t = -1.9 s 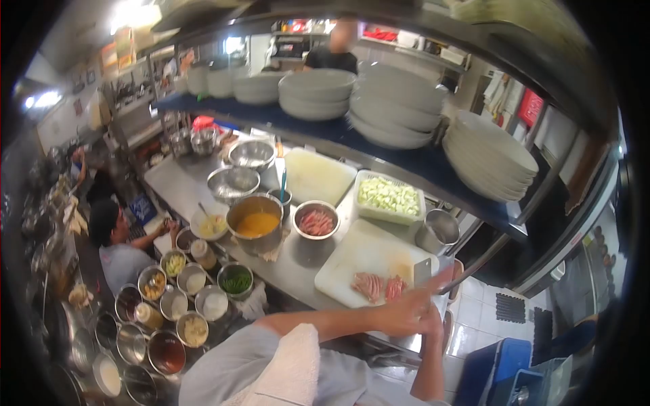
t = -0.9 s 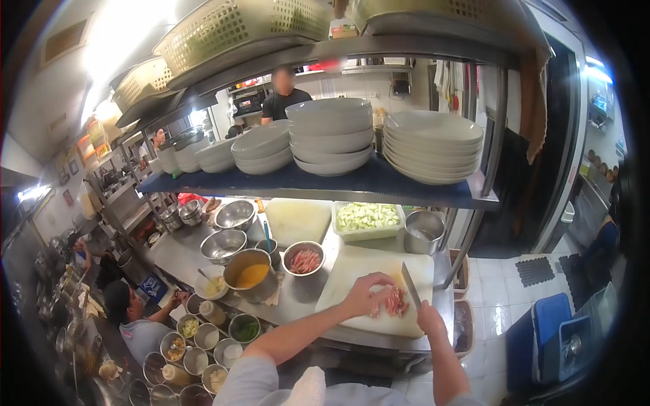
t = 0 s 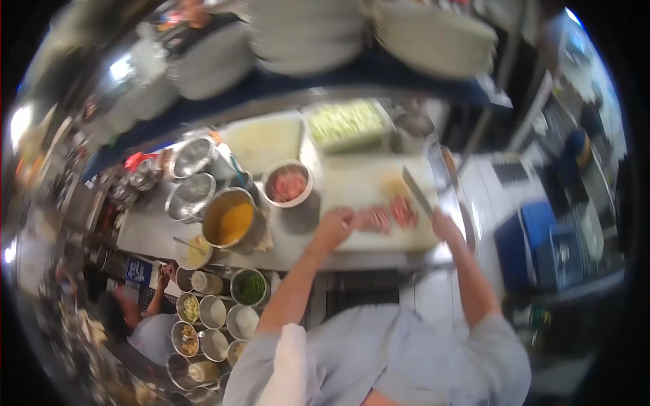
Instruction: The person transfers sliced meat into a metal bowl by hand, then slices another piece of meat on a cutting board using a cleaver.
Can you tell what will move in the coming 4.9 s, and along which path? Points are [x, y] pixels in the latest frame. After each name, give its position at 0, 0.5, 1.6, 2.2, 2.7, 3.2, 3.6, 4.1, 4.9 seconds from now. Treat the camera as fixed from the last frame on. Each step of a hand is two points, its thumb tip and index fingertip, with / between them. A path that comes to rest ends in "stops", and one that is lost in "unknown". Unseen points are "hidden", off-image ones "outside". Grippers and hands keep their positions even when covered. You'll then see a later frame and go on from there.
steel cleaver: [418, 193] [407, 216] [412, 227] stops
stack of raw meat slices: [373, 218] [381, 217] [385, 217] [388, 220] [385, 221] stops
left hand: [356, 219]/[353, 218] [373, 214]/[375, 206] [387, 215]/[384, 215] [387, 221]/[390, 215] [387, 222]/[386, 220] [385, 234]/[387, 217] stops
right hand: [431, 217]/[434, 213] [417, 241]/[419, 239] [421, 254]/[425, 242] [420, 253]/[423, 250] [420, 254]/[426, 245] [420, 249]/[425, 246] [420, 251]/[425, 247] [423, 254]/[430, 239] [420, 252]/[424, 246]

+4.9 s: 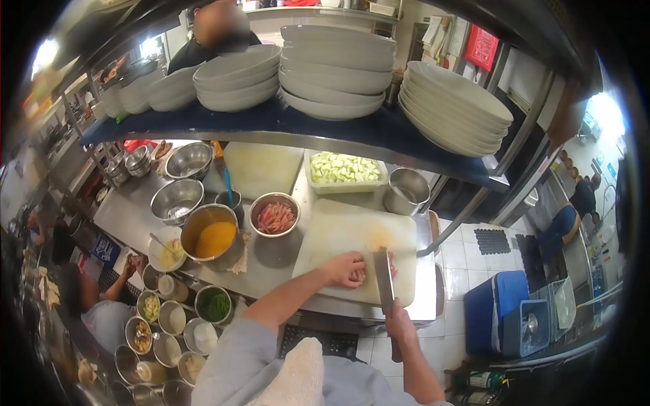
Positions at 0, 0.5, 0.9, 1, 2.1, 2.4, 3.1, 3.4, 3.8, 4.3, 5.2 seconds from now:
steel cleaver: [385, 282] [385, 282] [384, 281] [384, 279] [372, 272] [365, 266] [364, 279] [362, 272] [361, 273] [368, 280] [356, 263]
left hand: [358, 284]/[363, 269] [355, 289]/[358, 274] [355, 288]/[360, 271] [353, 289]/[361, 272] [349, 270]/[351, 255] [354, 276]/[357, 270] [353, 278]/[356, 271] [351, 276]/[354, 270] stops
right hand: [389, 308]/[394, 303] [391, 308]/[393, 302] [391, 309]/[394, 304] [392, 309]/[394, 307] [381, 303]/[385, 300] [376, 300]/[378, 292] [376, 318]/[377, 309] [373, 314]/[375, 304] [372, 315]/[374, 304] [378, 309]/[380, 303] [369, 300]/[370, 289]

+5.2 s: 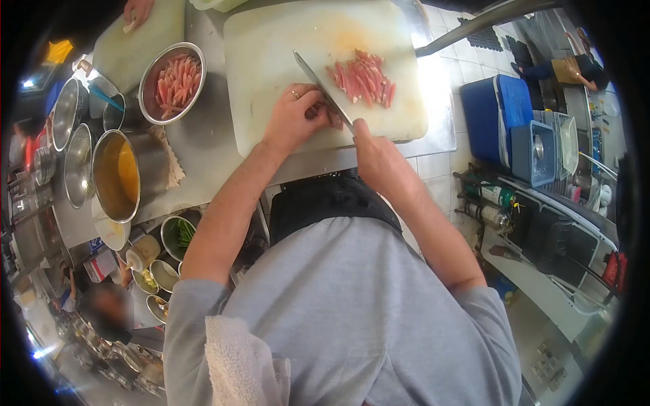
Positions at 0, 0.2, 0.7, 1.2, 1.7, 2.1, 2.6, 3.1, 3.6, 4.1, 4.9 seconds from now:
steel cleaver: [326, 93] [347, 119] [352, 98] [343, 112] [309, 78] [351, 82] [344, 119] [311, 82] [328, 92] [352, 122] [335, 117]
right hand: [366, 151]/[362, 132] [380, 171]/[382, 162] [383, 138]/[386, 128] [382, 165]/[380, 152] [350, 134]/[346, 118] [381, 126]/[384, 111] [380, 172]/[379, 161] [345, 131]/[342, 113] [364, 135]/[364, 114] [384, 166]/[387, 158] [378, 170]/[373, 157]

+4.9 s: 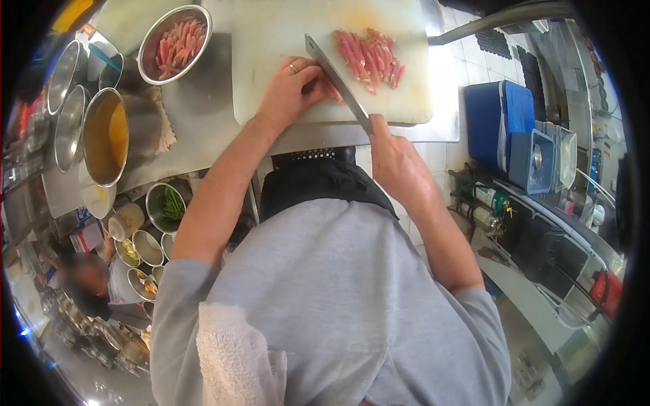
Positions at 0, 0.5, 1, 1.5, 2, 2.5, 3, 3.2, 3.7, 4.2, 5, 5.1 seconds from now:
steel cleaver: [341, 87] [349, 98] [355, 86] [344, 92] [343, 92] [352, 71] [343, 99] [324, 75] [349, 77] [340, 73] [382, 114] [384, 93]
left hand: [322, 86]/[322, 74] [319, 86]/[321, 74] [317, 85]/[318, 75] [316, 84]/[317, 74] [317, 82]/[318, 73] [315, 81]/[314, 71] [314, 81]/[313, 70] [313, 82]/[314, 71] [313, 80]/[312, 72] [311, 88]/[311, 77] [329, 95]/[329, 87] [328, 92]/[329, 83]
right hand: [382, 147]/[378, 133] [385, 161]/[381, 139] [387, 126]/[391, 114] [379, 147]/[380, 138] [379, 148]/[376, 135] [382, 116]/[386, 98] [384, 160]/[382, 147] [364, 133]/[362, 118] [376, 111]/[381, 102] [373, 119]/[376, 110] [413, 151]/[417, 142] [414, 135]/[417, 126]

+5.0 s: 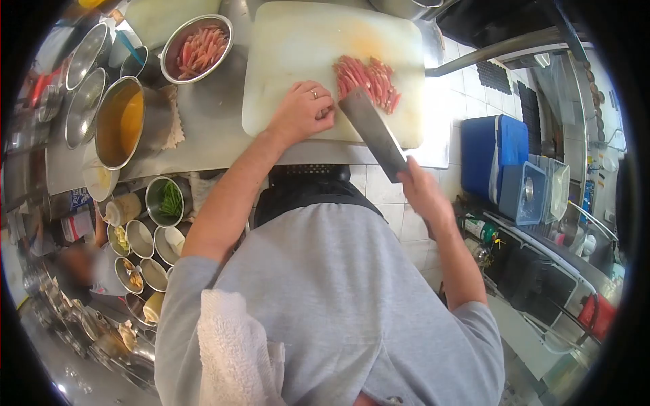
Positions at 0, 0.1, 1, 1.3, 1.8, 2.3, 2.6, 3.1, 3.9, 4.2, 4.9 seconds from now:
steel cleaver: [376, 136] [379, 117] [346, 109] [349, 109] [353, 119] [377, 94] [348, 104] [367, 117] [358, 114] [354, 114] [353, 110]
left hand: [329, 115]/[330, 107] [329, 112]/[331, 104] [316, 117]/[320, 111] [336, 117]/[333, 106] [335, 117]/[331, 107] [329, 111]/[329, 104] [312, 113]/[316, 106] [330, 114]/[328, 106] [334, 123]/[331, 109] stops
right hand: [402, 172]/[406, 163] [403, 157]/[407, 149] [368, 150]/[372, 114] [369, 149]/[372, 114] [372, 167]/[377, 132] [401, 144]/[405, 134] [370, 154]/[374, 130] [385, 156]/[389, 146] [377, 160]/[381, 138] [372, 164]/[377, 136] [370, 151]/[375, 120]

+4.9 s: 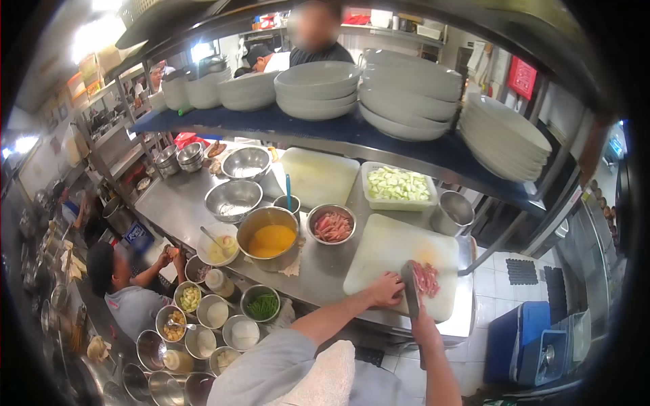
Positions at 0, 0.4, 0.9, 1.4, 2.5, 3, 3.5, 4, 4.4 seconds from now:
left hand: [399, 299]/[399, 289] [398, 299]/[397, 283] [399, 299]/[398, 282] [399, 297]/[396, 281] [398, 296]/[395, 281] [402, 294]/[402, 272] [401, 294]/[401, 270] [400, 292]/[401, 275] [399, 294]/[398, 280]
right hand: [416, 318]/[423, 298] [405, 315]/[406, 309] [413, 320]/[417, 307] [415, 323]/[418, 308] [414, 321]/[418, 309] [416, 321]/[423, 310] [414, 321]/[422, 306] [415, 320]/[423, 309] [416, 320]/[421, 313]

